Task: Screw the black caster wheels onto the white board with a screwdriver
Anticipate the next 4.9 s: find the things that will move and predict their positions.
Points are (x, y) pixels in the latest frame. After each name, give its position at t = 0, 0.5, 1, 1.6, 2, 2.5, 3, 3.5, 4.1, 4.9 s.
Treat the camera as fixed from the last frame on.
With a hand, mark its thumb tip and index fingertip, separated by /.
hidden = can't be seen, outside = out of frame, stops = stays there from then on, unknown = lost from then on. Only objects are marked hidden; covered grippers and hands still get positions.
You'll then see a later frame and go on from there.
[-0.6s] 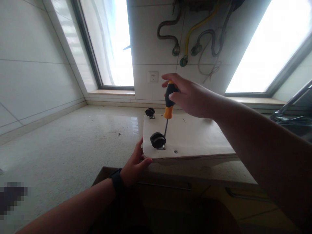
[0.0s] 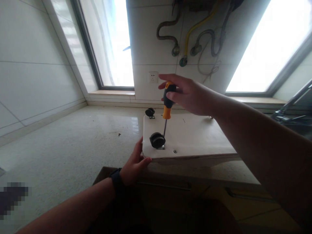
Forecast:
orange and black screwdriver: (167, 110) (169, 110) (173, 112) (174, 112) (171, 110) (171, 111) (171, 111) stops
left hand: (150, 155)/(146, 136) (152, 144)/(150, 136) (146, 145)/(145, 135) (153, 158)/(147, 133) stops
right hand: (165, 95)/(156, 81) (168, 99)/(159, 83) (167, 102)/(172, 92) (167, 94)/(177, 96) (166, 93)/(170, 92) (171, 99)/(164, 88) (168, 95)/(161, 89) (168, 98)/(162, 89) (164, 96)/(163, 89) (167, 103)/(158, 83)

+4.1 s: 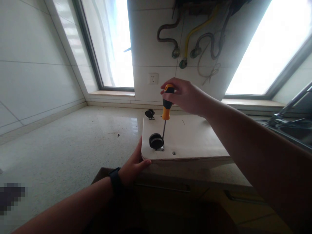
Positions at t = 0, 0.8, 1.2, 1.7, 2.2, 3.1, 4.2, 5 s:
orange and black screwdriver: (166, 111) (167, 112) (166, 111) (169, 113) (172, 115) (169, 113) (172, 115) (168, 136)
right hand: (162, 98)/(161, 91) (165, 105)/(156, 86) (163, 97)/(159, 85) (159, 100)/(167, 95) (162, 100)/(176, 101) (166, 102)/(160, 94) (165, 98)/(170, 90) (166, 139)/(148, 143)

